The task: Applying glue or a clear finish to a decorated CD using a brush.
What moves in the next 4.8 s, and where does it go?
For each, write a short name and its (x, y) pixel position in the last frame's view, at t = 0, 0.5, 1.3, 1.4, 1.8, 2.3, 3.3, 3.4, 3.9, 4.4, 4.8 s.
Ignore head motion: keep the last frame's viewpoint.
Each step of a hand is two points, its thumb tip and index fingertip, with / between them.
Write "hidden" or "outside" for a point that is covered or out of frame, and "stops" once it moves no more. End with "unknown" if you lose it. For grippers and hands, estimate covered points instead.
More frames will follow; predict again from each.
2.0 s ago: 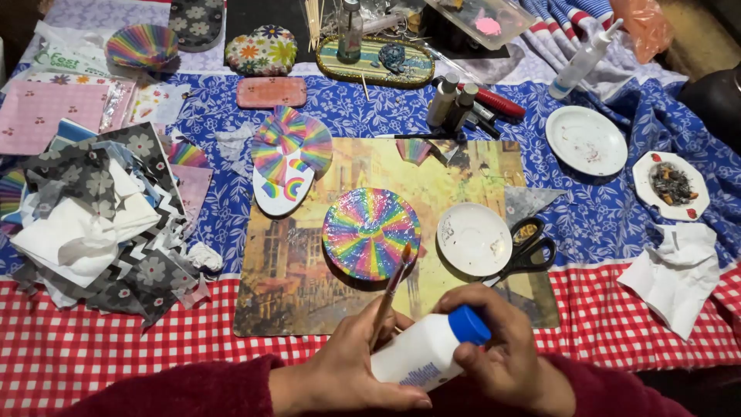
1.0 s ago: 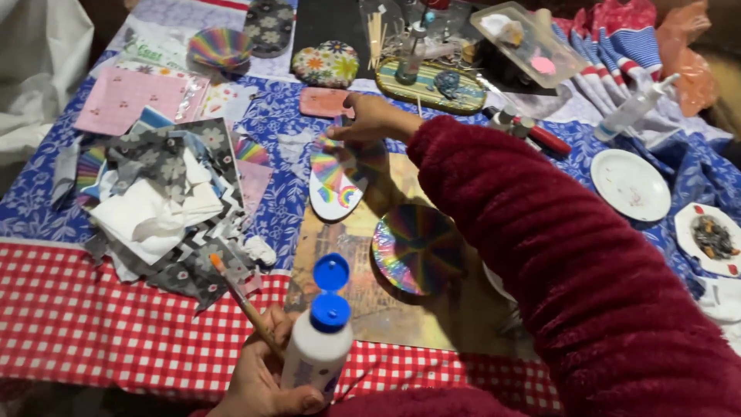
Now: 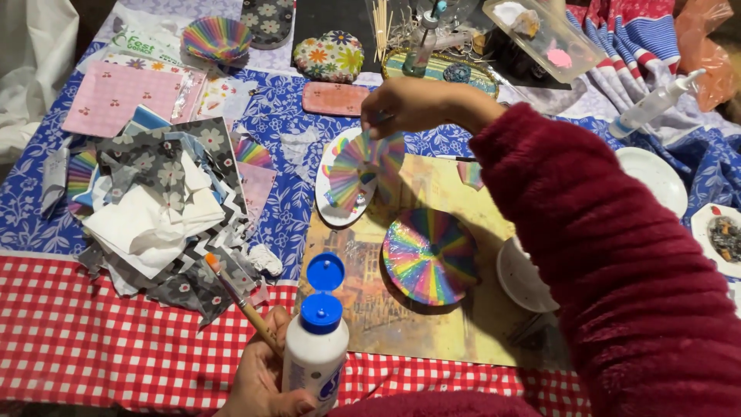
white glue bottle with blue cap: (314, 353) (328, 371) (411, 331) (442, 318) (574, 238) (678, 239) (657, 230) (657, 230) (651, 232) (645, 230) (679, 223)
wooden-handled paintbrush: (245, 308) (261, 323) (337, 293) (377, 289) (462, 341) (439, 299) (225, 15) (238, 21) (213, 11) (213, 63) (229, 63)
flattened, cut rainbow cupcake liner: (365, 169) (239, 151) (246, 189) stops
bowl-shaped rainbow cupcake liner: (215, 39) (215, 39) (215, 39) (215, 39) (215, 39) (215, 39) (230, 42) (236, 43) (229, 69) (222, 99) (252, 104)
left hand: (306, 395)/(293, 345) (321, 412)/(299, 355) (419, 386)/(395, 307) (456, 377)/(435, 293) (477, 366)/(479, 352) (429, 314)/(431, 318) (241, 55)/(209, 35) (244, 66)/(221, 36) (208, 31)/(191, 26) (229, 111)/(193, 85) (254, 79)/(228, 107)
right hand: (377, 140)/(375, 134) (252, 116)/(250, 117) (465, 386)/(426, 298) (456, 394)/(430, 303) (570, 297)/(567, 228) (708, 248)/(700, 212) (713, 213)/(649, 198) (715, 213)/(650, 198) (707, 219)/(646, 197) (724, 216)/(641, 190) outside/(673, 186)

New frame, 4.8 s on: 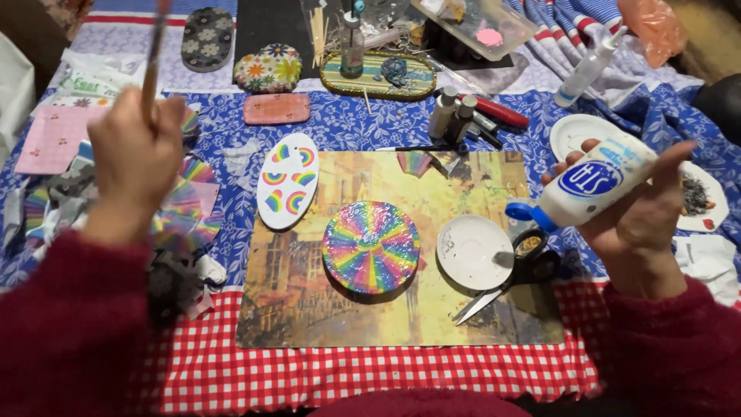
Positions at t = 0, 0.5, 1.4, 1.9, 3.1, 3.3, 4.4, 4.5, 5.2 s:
white glue bottle with blue cap: (593, 182) (531, 207) (550, 231) (526, 217) (528, 174) (516, 182) (508, 195) (587, 125) (559, 135)
wooden-handled paintbrush: (150, 87) (218, 220) (214, 219) (211, 220) (246, 210) (311, 240) (304, 173) (279, 188) (328, 264)
bowl-shaped rainbow cupcake liner: (179, 122) (164, 118) stops
left hand: (178, 98)/(159, 127) (262, 204)/(267, 236) (257, 202)/(256, 235) (256, 203)/(255, 239) (283, 215)/(276, 224) (345, 257)/(334, 240) (368, 253)/(336, 223) (326, 229)/(318, 246) (337, 244)/(360, 287)
right hand: (689, 144)/(586, 147) (619, 156)/(523, 204) (690, 231)/(545, 204) (616, 194)/(518, 213) (565, 139)/(519, 149) (551, 150)/(509, 160) (568, 197)/(498, 177) (609, 168)/(559, 140) (526, 160)/(563, 128)

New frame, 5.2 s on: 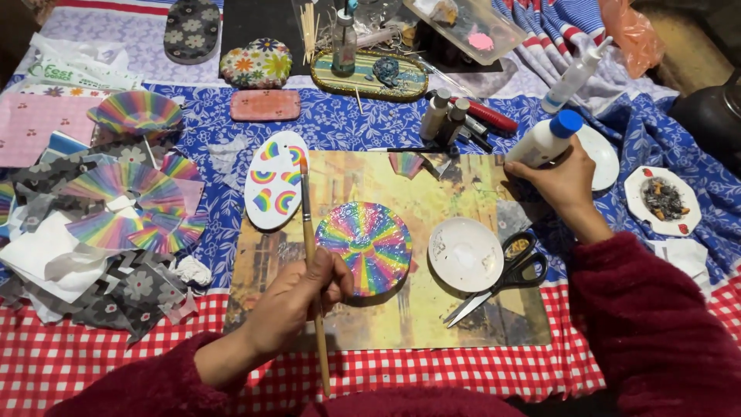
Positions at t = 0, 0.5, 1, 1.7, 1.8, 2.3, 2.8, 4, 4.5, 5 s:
white glue bottle with blue cap: (542, 142) (531, 132) (530, 119) (530, 119) (530, 119) (530, 112) (534, 130) stops
wooden-handled paintbrush: (313, 272) (337, 292) (352, 286) (370, 286) (363, 281) (359, 280) (368, 289) (532, 207) (546, 199) (526, 195)
left hand: (323, 251)/(346, 295) (363, 272)/(356, 311) (367, 257)/(367, 295) (385, 259)/(394, 297) (377, 252)/(387, 294) (372, 258)/(383, 297) (386, 269)/(389, 299) (427, 416)/outside stops
right hand: (510, 166)/(545, 136) (499, 155)/(543, 128) (472, 243)/(468, 209) (561, 93)/(569, 97) (560, 76)/(572, 79) (520, 100)/(560, 98) (520, 139)/(571, 105) (547, 178)/(531, 199) (561, 173)/(547, 193) (498, 206)/(502, 207)

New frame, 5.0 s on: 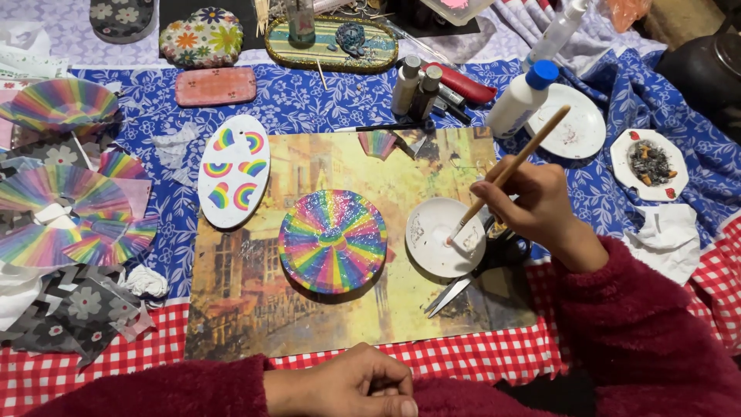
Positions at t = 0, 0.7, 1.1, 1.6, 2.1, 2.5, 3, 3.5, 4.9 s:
wooden-handled paintbrush: (507, 174) (502, 163) (510, 159) (476, 176) (471, 174) (442, 220) (443, 187) (443, 196) (427, 267)
right hand: (478, 187)/(483, 188) (502, 139)/(496, 164) (518, 137)/(507, 155) (419, 211)/(416, 203) (423, 195)/(426, 189) (400, 245)/(403, 240) (408, 215)/(409, 211) (409, 206)/(409, 200) (383, 284)/(376, 275)

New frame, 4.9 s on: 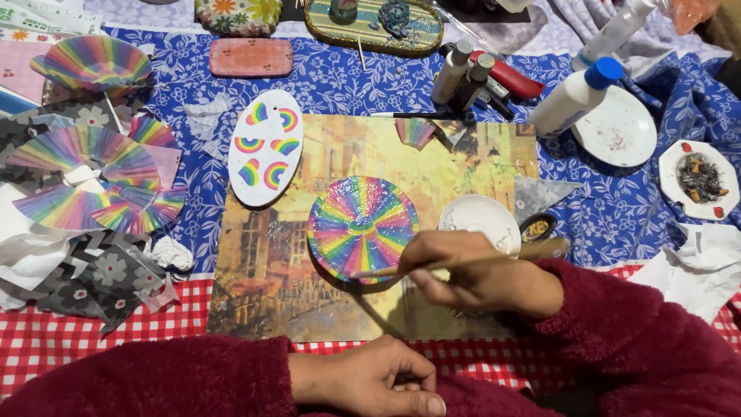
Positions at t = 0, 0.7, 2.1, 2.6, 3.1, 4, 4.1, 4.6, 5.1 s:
wooden-handled paintbrush: (461, 263) (452, 260) (468, 245) (469, 233) (481, 213) (481, 185) (499, 189) (489, 208) (486, 211)
right hand: (413, 276)/(406, 266) (409, 279)/(399, 267) (424, 264)/(412, 256) (433, 258)/(425, 251) (443, 242)/(439, 242) (441, 207)/(443, 207) (447, 201)/(447, 197) (445, 225)/(446, 222) (444, 227)/(440, 227)

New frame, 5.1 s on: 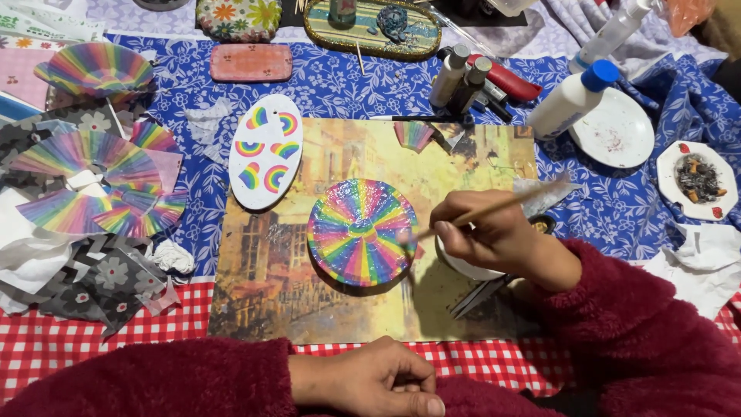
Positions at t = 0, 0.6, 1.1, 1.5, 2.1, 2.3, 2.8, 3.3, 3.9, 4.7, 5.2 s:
wooden-handled paintbrush: (484, 212) (490, 175) (476, 185) (464, 203) (450, 208) (432, 216) (439, 225) (437, 213) (429, 230) (426, 245) (409, 241)
right hand: (442, 228)/(439, 228) (443, 180)/(443, 178) (435, 187)/(436, 182) (421, 209)/(419, 203) (411, 208)/(405, 195) (405, 220)/(394, 206) (404, 232)/(392, 217) (406, 216)/(399, 201) (396, 233)/(384, 212) (392, 259)/(378, 244) (379, 251)/(366, 233)

